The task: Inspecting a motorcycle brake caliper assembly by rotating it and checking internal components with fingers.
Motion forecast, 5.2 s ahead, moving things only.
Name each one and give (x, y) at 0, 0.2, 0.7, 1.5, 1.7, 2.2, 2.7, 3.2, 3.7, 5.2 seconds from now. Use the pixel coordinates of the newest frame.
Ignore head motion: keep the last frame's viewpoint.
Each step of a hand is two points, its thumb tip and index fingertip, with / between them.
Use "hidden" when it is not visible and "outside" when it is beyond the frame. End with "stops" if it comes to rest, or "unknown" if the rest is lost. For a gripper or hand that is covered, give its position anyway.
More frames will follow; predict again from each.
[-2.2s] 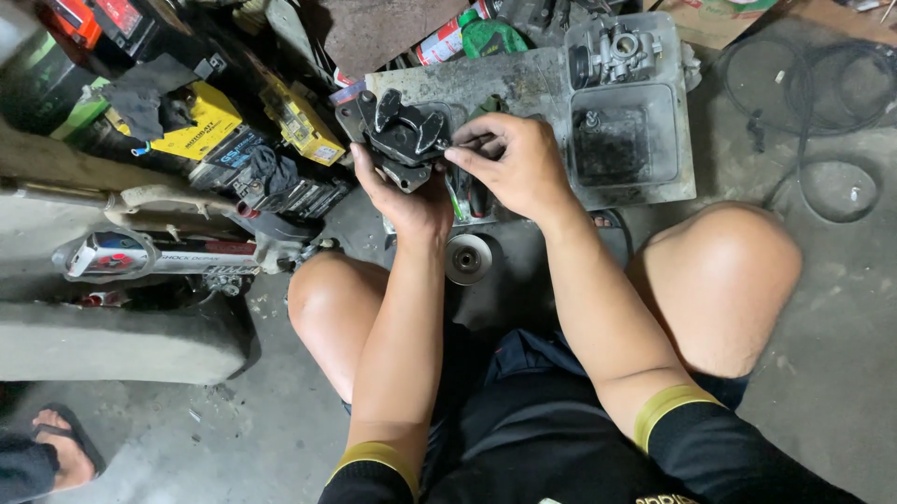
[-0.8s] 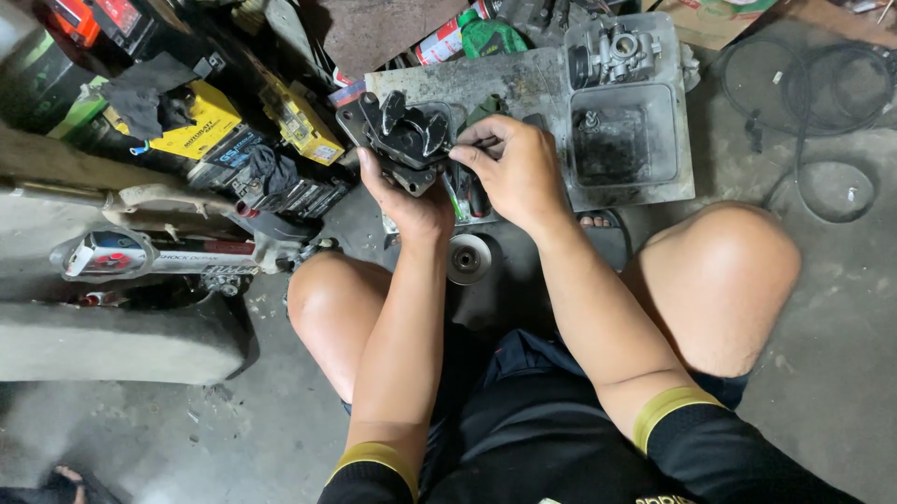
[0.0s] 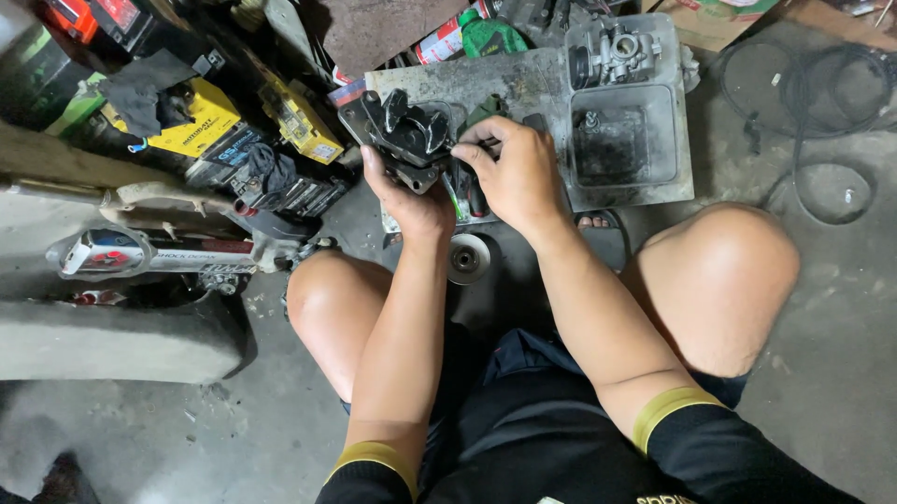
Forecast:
black motorcycle brake caliper: (405, 140) (405, 141) (395, 140) (401, 139) (401, 139) (400, 137) (403, 138) (402, 139) (405, 140) (435, 128)
left hand: (355, 145)/(383, 118) (352, 148)/(383, 120) (333, 148)/(373, 117) (349, 147)/(382, 122) (347, 149)/(381, 121) (340, 148)/(377, 120) (343, 135)/(387, 115) (345, 145)/(381, 117) (350, 147)/(384, 118) (428, 134)/(419, 127)
right hand: (460, 148)/(462, 145) (457, 148)/(460, 146) (446, 149)/(456, 146) (454, 140)/(459, 149) (454, 138)/(455, 146) (456, 144)/(454, 144) (458, 150)/(460, 154) (457, 149)/(455, 147) (461, 149)/(458, 135) (470, 160)/(479, 87)

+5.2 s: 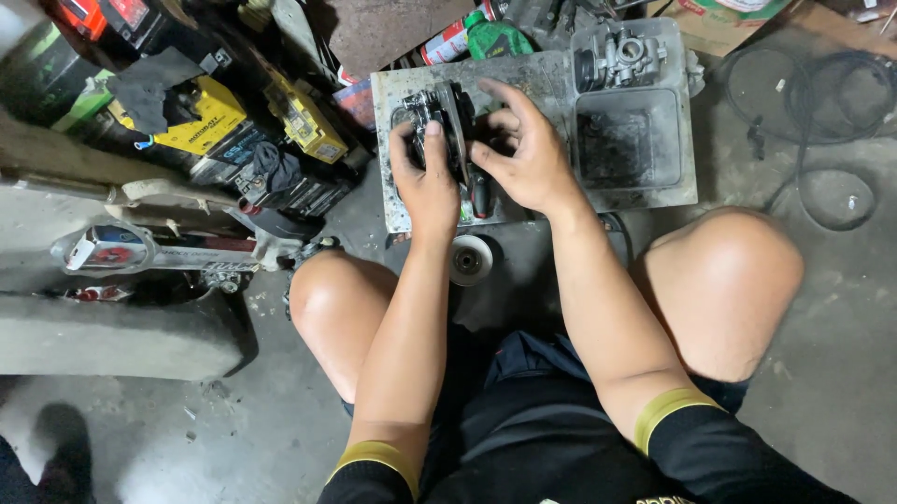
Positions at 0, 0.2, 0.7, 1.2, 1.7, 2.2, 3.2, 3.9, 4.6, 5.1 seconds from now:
black motorcycle brake caliper: (440, 126) (440, 126) (436, 127) (435, 126) (435, 128) (439, 131) (436, 131) (460, 142) stops
left hand: (433, 133)/(424, 126) (433, 133)/(428, 126) (420, 133)/(412, 126) (417, 133)/(411, 126) (418, 133)/(417, 127) (422, 135)/(422, 131) (411, 131)/(422, 131) (429, 130)/(453, 131) stops
right hand: (474, 159)/(485, 86) (476, 159)/(488, 82) (474, 150)/(483, 84) (470, 162)/(480, 83) (469, 158)/(488, 74) (475, 164)/(487, 77) (477, 191)/(452, 104) (478, 200)/(469, 104) (481, 196)/(473, 104) (484, 197)/(475, 109)

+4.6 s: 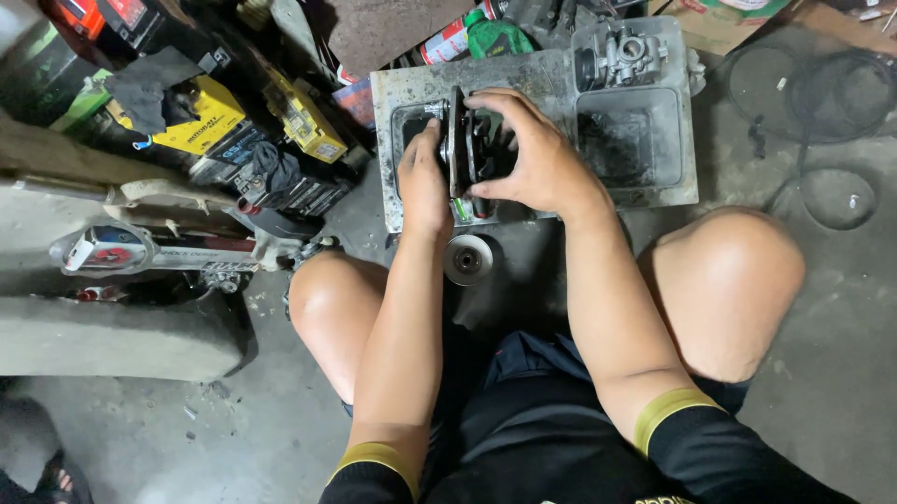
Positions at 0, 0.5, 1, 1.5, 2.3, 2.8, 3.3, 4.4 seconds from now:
black motorcycle brake caliper: (460, 141) (462, 143) (456, 143) (453, 135) (456, 133) (462, 127) (506, 129) (495, 140)
left hand: (428, 131)/(449, 127) (429, 133)/(446, 126) (427, 135)/(447, 129) (420, 137)/(444, 130) (429, 135)/(443, 125) (448, 136)/(449, 127) (411, 131)/(440, 112) (465, 137)/(473, 109)
right hand: (480, 195)/(471, 102) (483, 196)/(473, 108) (476, 199)/(462, 103) (465, 149)/(473, 91) (475, 146)/(480, 90) (465, 152)/(478, 88) (539, 104)/(502, 81) (526, 112)/(507, 78)

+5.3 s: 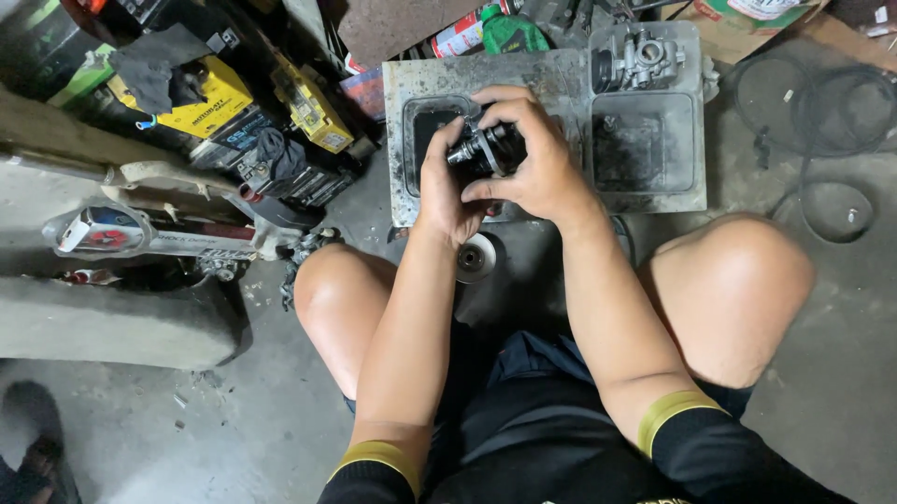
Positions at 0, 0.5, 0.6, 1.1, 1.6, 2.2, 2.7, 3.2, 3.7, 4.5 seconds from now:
black motorcycle brake caliper: (485, 148) (479, 140) (481, 140) (480, 151) (475, 158) (452, 158) (457, 157) (486, 171) stops
dark green rag: hidden hidden hidden hidden (509, 122) (502, 119) (567, 107) (529, 118) (536, 145) (556, 164)
left hand: (449, 123)/(491, 134) (465, 156)/(468, 104) (466, 139)/(471, 102) (476, 128)/(437, 95) (446, 120)/(447, 116) (414, 130)/(419, 125) (424, 133)/(435, 117) (468, 147)/(482, 115) (457, 137)/(474, 114) (458, 141)/(471, 122)
right hand: (460, 203)/(487, 128) (501, 134)/(489, 97) (500, 134)/(488, 95) (497, 131)/(495, 103) (537, 101)/(524, 93) (505, 144)/(511, 138) (645, 63)/(608, 37) (541, 113)/(547, 78) (553, 103)/(561, 142) (530, 139)/(566, 113)

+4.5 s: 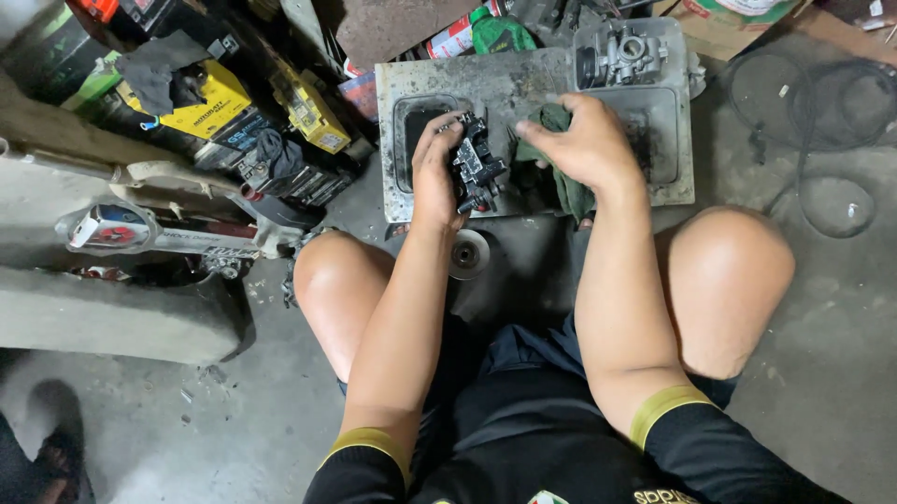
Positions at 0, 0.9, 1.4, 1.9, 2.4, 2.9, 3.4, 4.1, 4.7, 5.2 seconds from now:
black motorcycle brake caliper: (475, 164) (475, 159) (473, 160) (482, 170) (479, 168) (461, 160) (487, 153) (473, 149) (475, 138) (468, 128)
dark green rag: (551, 157) (531, 108) (532, 113) (501, 142) (498, 138) (470, 125) (504, 108) (483, 112) (478, 97) (474, 84)
left hand: (452, 134)/(465, 115) (438, 128)/(389, 109) (430, 128)/(454, 120) (434, 132)/(461, 124) (445, 125)/(466, 115) (427, 117)/(447, 115) (459, 97)/(465, 109) (436, 114)/(453, 98) (443, 87)/(447, 78) (446, 82)/(453, 71)
right hand: (524, 131)/(560, 106) (535, 117)/(552, 67) (540, 93)/(565, 93) (489, 141)/(490, 125) (481, 115)/(489, 114) (467, 120)/(456, 114) (497, 91)/(491, 83) (467, 96)/(466, 85) (483, 98)/(476, 78) (476, 94)/(469, 70)

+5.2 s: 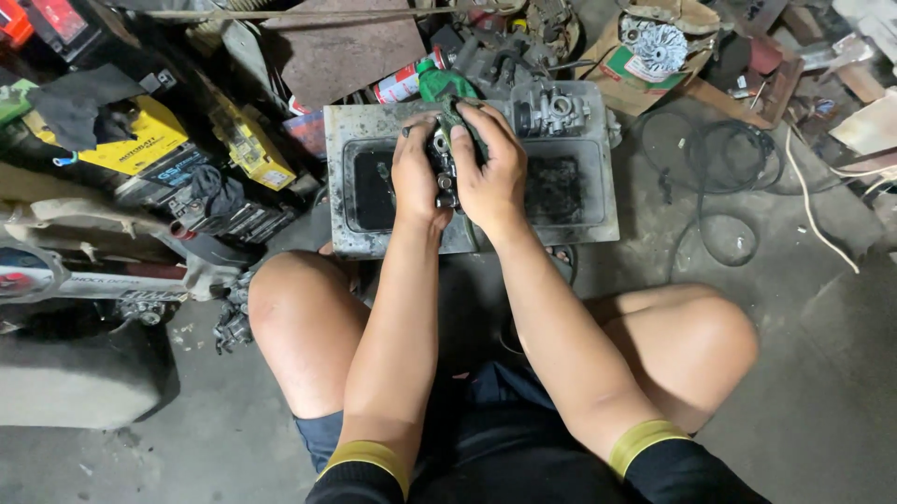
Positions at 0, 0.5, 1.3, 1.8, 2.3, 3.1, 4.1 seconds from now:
black motorcycle brake caliper: (444, 161) (452, 162) (454, 162) (459, 161) (465, 163) (454, 161) (461, 168)
dark green rag: (457, 120) (467, 129) (469, 139) (476, 140) (478, 137) (468, 128) (473, 137)
left hand: (424, 119)/(430, 110) (436, 119)/(450, 108) (437, 132)/(443, 128) (441, 136)/(447, 131) (443, 130)/(449, 125) (430, 128)/(437, 118) (435, 136)/(441, 126)
right hand: (458, 129)/(453, 108) (469, 131)/(472, 107) (469, 144)/(462, 127) (472, 146)/(468, 129) (494, 135)/(485, 116) (469, 138)/(467, 111) (483, 146)/(475, 124)

